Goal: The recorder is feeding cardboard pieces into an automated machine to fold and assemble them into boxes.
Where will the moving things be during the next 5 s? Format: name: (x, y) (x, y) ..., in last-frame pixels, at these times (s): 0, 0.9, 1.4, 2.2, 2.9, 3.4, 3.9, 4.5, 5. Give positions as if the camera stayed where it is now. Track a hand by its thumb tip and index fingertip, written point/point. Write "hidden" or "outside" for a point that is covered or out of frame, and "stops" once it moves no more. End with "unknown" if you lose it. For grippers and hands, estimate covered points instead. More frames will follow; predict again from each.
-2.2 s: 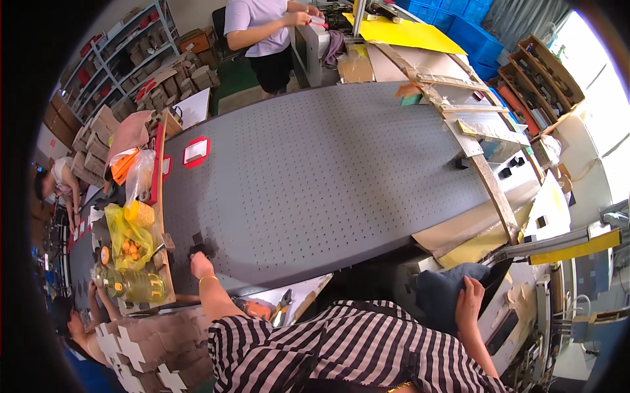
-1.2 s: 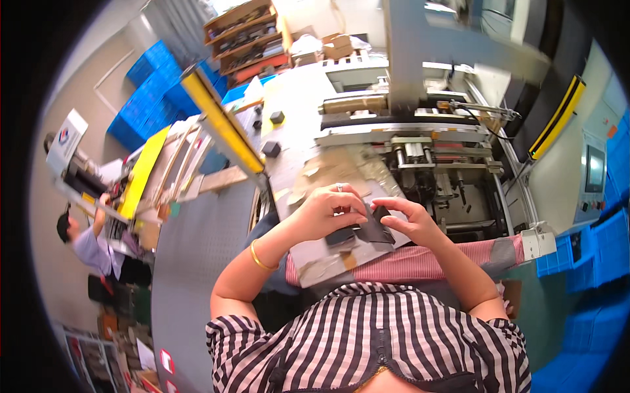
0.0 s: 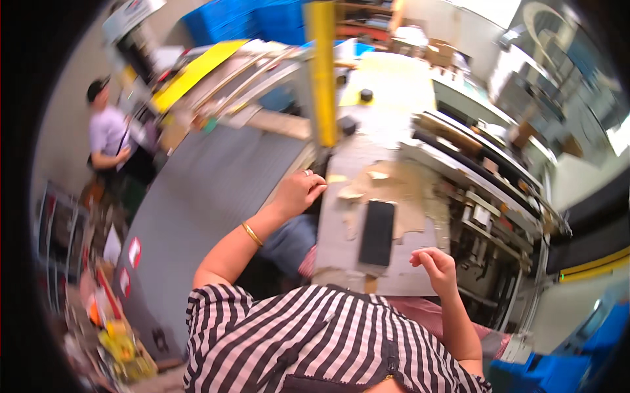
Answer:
black cardboard box blank: (160, 340) (163, 332) (167, 258) (475, 240) (512, 146) hidden hidden hidden hidden
black cardboard box blank: hidden hidden hidden hidden hidden hidden (164, 334) (173, 293) (351, 257)
left hand: (326, 189)/(324, 185) (175, 338)/(167, 337) (187, 257)/(191, 258) (445, 234)/(452, 223) (484, 152)/(481, 131) (221, 214)/(224, 223) (171, 331)/(164, 331) (174, 294)/(175, 296) (340, 255)/(343, 247)
right hand: (421, 252)/(414, 254) (281, 219)/(281, 215) (291, 247)/(288, 229) (465, 241)/(477, 215) (526, 163)/(524, 158) (339, 264)/(348, 271) (223, 260)/(230, 263) (222, 273)/(226, 271) (364, 263)/(365, 241)

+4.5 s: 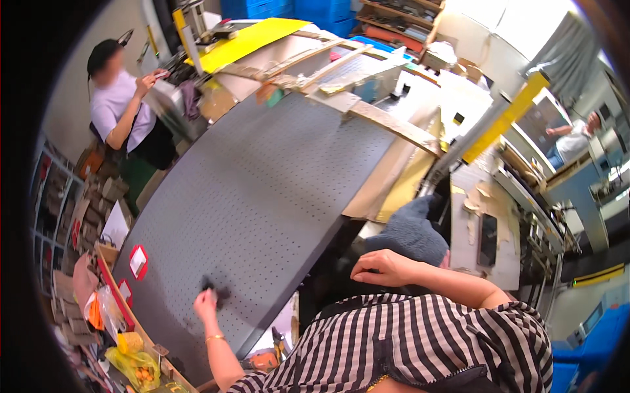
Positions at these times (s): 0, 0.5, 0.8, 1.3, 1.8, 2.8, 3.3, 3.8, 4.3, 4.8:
black cardboard box blank: (211, 290) (499, 257) (529, 261) (557, 190) hidden hidden hidden hidden hidden hidden
black cardboard box blank: hidden hidden hidden hidden hidden (192, 338) (270, 251) (509, 264) (555, 235) (566, 193)
left hand: (212, 292)/(213, 293) (498, 255)/(501, 249) (527, 254)/(529, 248) (558, 182)/(561, 167) (511, 209)/(519, 199) (200, 343)/(190, 339) (270, 253)/(271, 250) (516, 279)/(515, 273) (539, 232)/(548, 220) (564, 190)/(572, 166)
right hand: (361, 276)/(359, 273) (501, 262)/(504, 245) (533, 262)/(537, 247) (565, 190)/(566, 181) (522, 249)/(518, 245) (332, 282)/(327, 274) (390, 271)/(381, 260) (514, 273)/(512, 262) (550, 237)/(556, 222) (576, 190)/(579, 183)

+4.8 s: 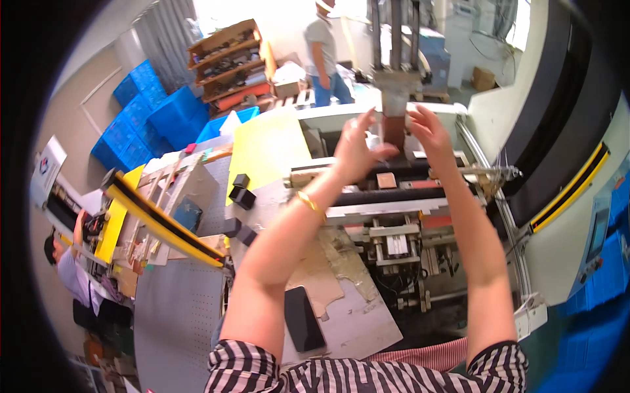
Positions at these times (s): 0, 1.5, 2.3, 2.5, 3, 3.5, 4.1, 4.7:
black cardboard box blank: hidden hidden outside outside outside outside outside (380, 267)
left hand: (388, 154)/(372, 110) outside outside outside outside (190, 389)/(191, 389) (309, 340)/(309, 335) (358, 258)/(362, 230)
right hand: (410, 132)/(413, 113) outside/(266, 391) outside/(264, 386) (271, 388)/(261, 381) (211, 387)/(209, 384) (214, 390)/(213, 384) (347, 351)/(346, 331) (388, 254)/(390, 218)

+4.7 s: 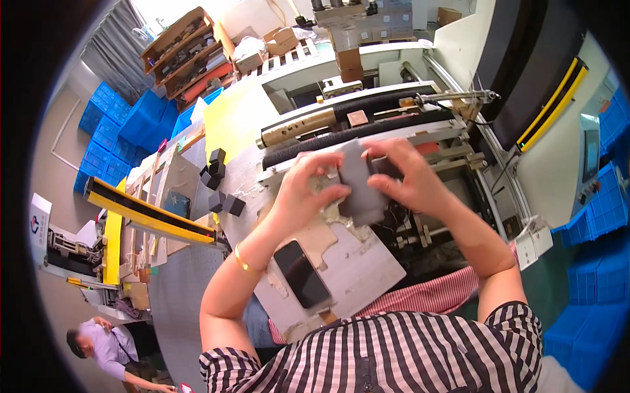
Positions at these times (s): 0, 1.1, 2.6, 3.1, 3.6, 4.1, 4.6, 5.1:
black cardboard box blank: hidden outside (270, 329) (358, 237) (359, 78) hidden hidden hidden
black cardboard box blank: hidden hidden outside outside outside outside outside (238, 384)
left hand: (343, 190)/(341, 160) (218, 350)/(219, 349) (271, 316)/(263, 306) (352, 246)/(349, 227) (351, 75)/(338, 44) (252, 260)/(247, 252) outside (231, 392)/(236, 392)
right hand: (373, 180)/(367, 142) (294, 336)/(289, 336) (291, 287)/(276, 278) (374, 234)/(366, 203) (370, 63)/(367, 49) (319, 280)/(306, 268) (241, 365)/(242, 364) (240, 375)/(239, 375)

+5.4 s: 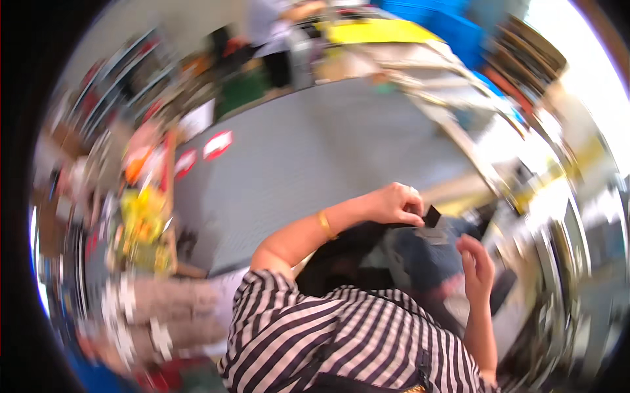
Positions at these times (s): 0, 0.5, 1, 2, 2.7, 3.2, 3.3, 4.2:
black cardboard box blank: (430, 224) (504, 337) (547, 322) hidden hidden hidden hidden hidden
black cardboard box blank: (193, 241) (193, 241) (193, 241) (193, 241) (218, 232) (436, 219) (493, 267) (573, 325)
left hand: (417, 223)/(413, 216) (517, 343)/(522, 338) (548, 317)/(561, 312) (476, 214)/(475, 215) (221, 236)/(219, 231) (418, 212)/(418, 209) (469, 258)/(473, 253) (555, 314)/(570, 308)
right hand: (461, 255)/(460, 242) (511, 353)/(519, 341) (554, 330)/(569, 321) (481, 324)/(477, 319) (369, 246)/(366, 238) (466, 270)/(472, 255) (498, 288)/(511, 273) (560, 327)/(575, 319)

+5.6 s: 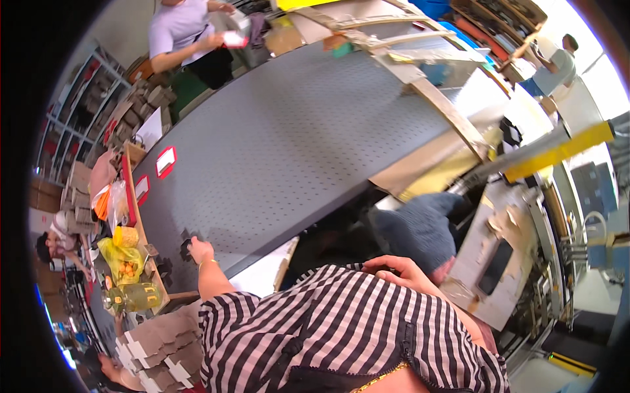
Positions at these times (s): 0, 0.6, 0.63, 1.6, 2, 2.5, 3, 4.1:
black cardboard box blank: (189, 248) (205, 222) (208, 217) (555, 294) (581, 300) (598, 266) hidden hidden
black cardboard box blank: hidden hidden hidden hidden hidden hidden (308, 305) (226, 197)
left hand: (204, 240)/(197, 235) (206, 218)/(208, 221) (209, 213)/(211, 215) (520, 270)/(525, 265) (556, 280)/(559, 277) (588, 243)/(601, 230) (485, 214)/(488, 210) (241, 190)/(241, 192)
right hand: (379, 274)/(368, 265) (463, 239)/(460, 225) (484, 233)/(482, 219) (521, 273)/(527, 255) (551, 289)/(561, 278) (587, 251)/(591, 244) (504, 287)/(503, 279) (431, 207)/(427, 198)

